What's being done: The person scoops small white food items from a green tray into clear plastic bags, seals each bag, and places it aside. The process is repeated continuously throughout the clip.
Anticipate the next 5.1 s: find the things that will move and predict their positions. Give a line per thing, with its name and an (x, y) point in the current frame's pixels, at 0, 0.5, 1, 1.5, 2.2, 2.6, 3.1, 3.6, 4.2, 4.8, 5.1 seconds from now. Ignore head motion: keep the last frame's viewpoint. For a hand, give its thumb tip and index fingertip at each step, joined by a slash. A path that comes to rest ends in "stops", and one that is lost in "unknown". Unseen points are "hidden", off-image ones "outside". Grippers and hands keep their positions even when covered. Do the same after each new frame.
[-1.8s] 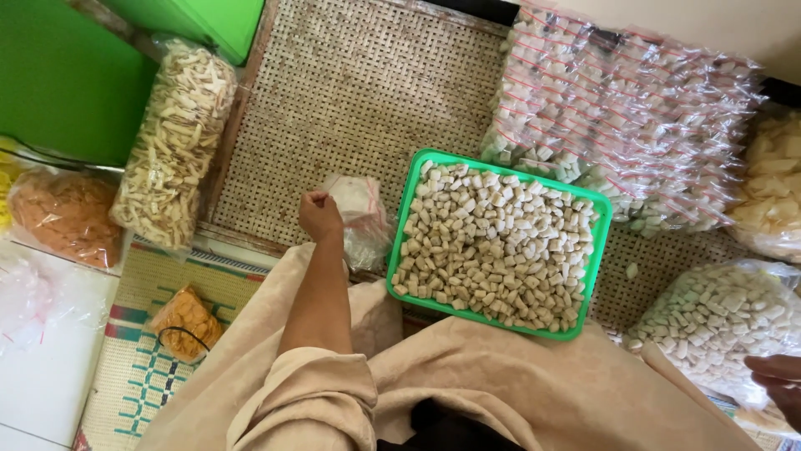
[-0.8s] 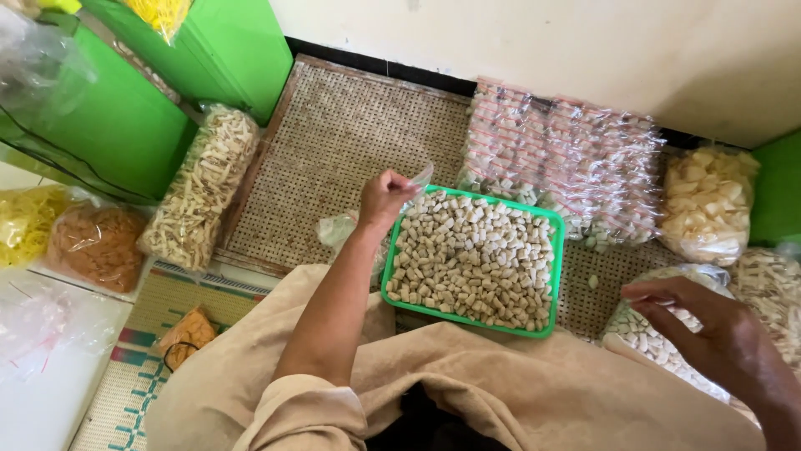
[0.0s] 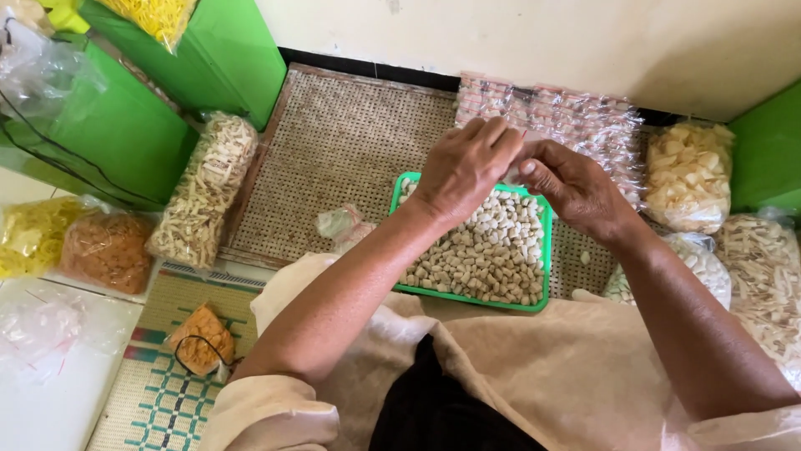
small clear zip bag with red strip: (521, 157) (532, 159) (531, 155) (516, 194) (515, 211) (509, 199) (500, 159) (493, 162) (500, 176) (501, 185) (503, 202)
small white snack piece: hidden hidden hidden hidden hidden hidden hidden hidden (494, 243) (541, 172) (513, 181)
left hand: (506, 147)/(508, 152) (522, 161)/(496, 117) (509, 161)/(490, 169) (512, 184)/(539, 149) (504, 201)/(512, 188) (493, 194)/(502, 193) (467, 175)/(480, 147) (457, 163)/(469, 165) (461, 174)/(480, 176) (466, 177)/(481, 182) (478, 183)/(494, 190)
right hand: (516, 164)/(511, 161) (549, 168)/(544, 158) (556, 161)/(547, 153) (526, 186)/(517, 183) (517, 198)/(511, 198) (524, 197)/(518, 192) (515, 210)/(506, 201) (488, 243)/(484, 229) (496, 245)/(489, 240) (538, 184)/(536, 168) (512, 186)/(519, 175)

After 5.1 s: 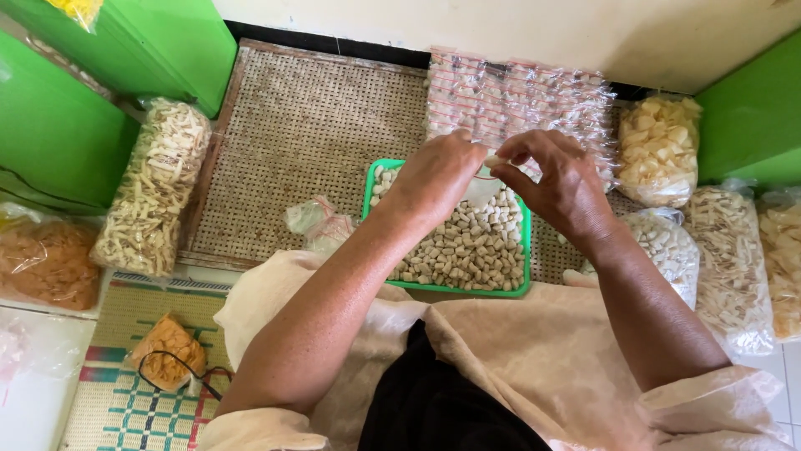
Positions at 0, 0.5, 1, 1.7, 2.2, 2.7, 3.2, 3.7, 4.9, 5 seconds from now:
small clear zip bag with red strip: (482, 184) (490, 181) (504, 155) (484, 154) (471, 156) (466, 152) (469, 154) (493, 166) (503, 159) (503, 161)
small white snack piece: (492, 163) (487, 196) (479, 182) (461, 178) (452, 179) (446, 177) (449, 177) hidden hidden hidden
small white snack piece: hidden hidden hidden hidden hidden hidden (448, 218) (523, 132) hidden hidden
left hand: (455, 166)/(472, 172) (467, 166)/(476, 173) (475, 152)/(479, 155) (450, 147)/(457, 155) (434, 150)/(446, 153) (435, 151)/(448, 146) (439, 145)/(450, 146) (470, 158)/(473, 165) (464, 155)/(477, 154) (463, 161)/(477, 155)
right hand: (491, 168)/(498, 156) (507, 164)/(501, 152) (504, 179)/(495, 169) (451, 280)/(433, 269) (458, 241)/(436, 237) (436, 251)/(428, 248) (447, 224)/(446, 214) (534, 136)/(530, 123) (491, 183)/(481, 181) (491, 184)/(481, 177)

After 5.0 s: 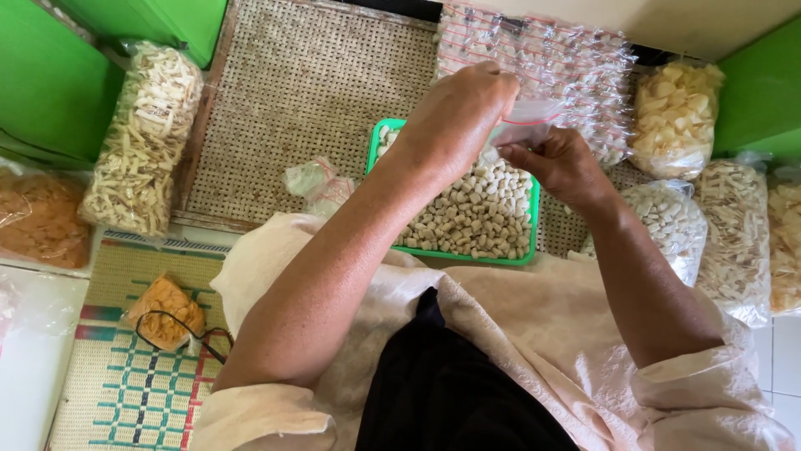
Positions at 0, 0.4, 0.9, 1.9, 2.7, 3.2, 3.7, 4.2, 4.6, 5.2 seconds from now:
small clear zip bag with red strip: (521, 129) (514, 125) (502, 121) (509, 129) (515, 136) (525, 121) (489, 116) (477, 117) stops
left hand: (478, 128)/(494, 121) (466, 117)/(487, 115) (460, 119)/(476, 116) (486, 129)/(493, 107) (509, 158)/(498, 125) (499, 140)/(500, 120) (451, 116)/(465, 110) (430, 128)/(451, 99) (420, 141)/(446, 107) (419, 141)/(450, 112)
right hand: (505, 155)/(495, 147) (503, 176)/(499, 165) (478, 211)/(472, 201) (546, 122)/(548, 107) (554, 108)/(548, 95) (511, 150)/(501, 136) (499, 165)/(498, 164) (503, 166)/(508, 165) (495, 175)/(501, 161) (491, 174)/(500, 172)

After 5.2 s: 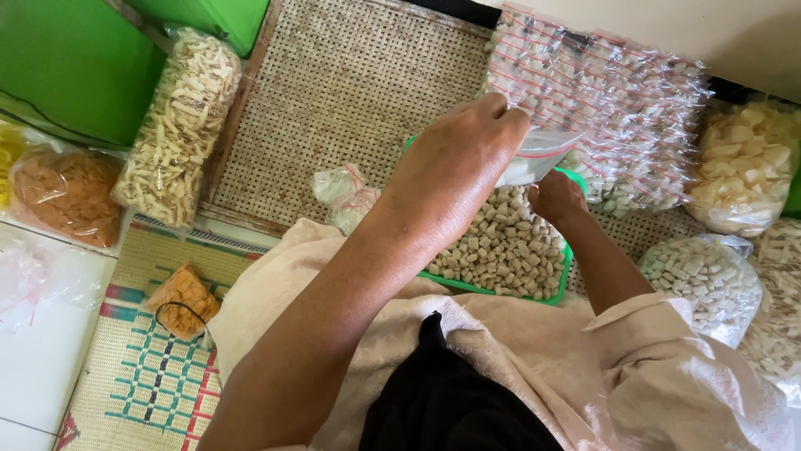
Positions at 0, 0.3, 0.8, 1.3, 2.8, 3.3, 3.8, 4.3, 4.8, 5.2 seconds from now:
small clear zip bag with red strip: (536, 158) (545, 158) (544, 167) (537, 179) (540, 147) (520, 143) (524, 142) (523, 144) (521, 147) (533, 151)
left hand: (468, 168)/(508, 144) (494, 154)/(523, 134) (506, 164)/(534, 142) (511, 162)/(533, 152) (507, 140)/(518, 135) (466, 140)/(499, 115) (473, 139)/(497, 120) (471, 140)/(498, 123) (477, 139)/(496, 136) (478, 133)/(501, 140)
right hand: (531, 190)/(540, 187) (553, 162)/(557, 162) (583, 147)/(585, 134) (560, 157)/(554, 153) (605, 123)/(592, 96) (521, 192)/(512, 184) (506, 216)/(495, 201) (508, 216)/(499, 208) (521, 204)/(520, 198) (525, 201)/(524, 189)

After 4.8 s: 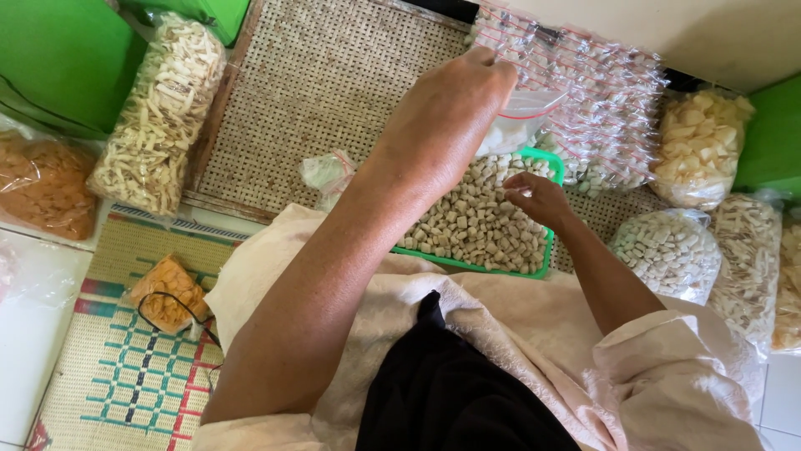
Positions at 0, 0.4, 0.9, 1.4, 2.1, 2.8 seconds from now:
small clear zip bag with red strip: (518, 121) (530, 125) (529, 129) (533, 143) (545, 137) (557, 135)
small white snack piece: (502, 189) (506, 183) (583, 108) (551, 123) hidden hidden
left hand: (477, 116)/(496, 112) (478, 110)/(501, 114) (483, 115)/(499, 125) (509, 126)/(519, 127) (504, 119)/(513, 130) (525, 123)/(532, 125)
right hand: (507, 193)/(505, 188) (512, 188)/(510, 178) (593, 119)/(598, 105) (560, 118)/(555, 114) (584, 93)/(589, 74) (550, 142)/(541, 119)

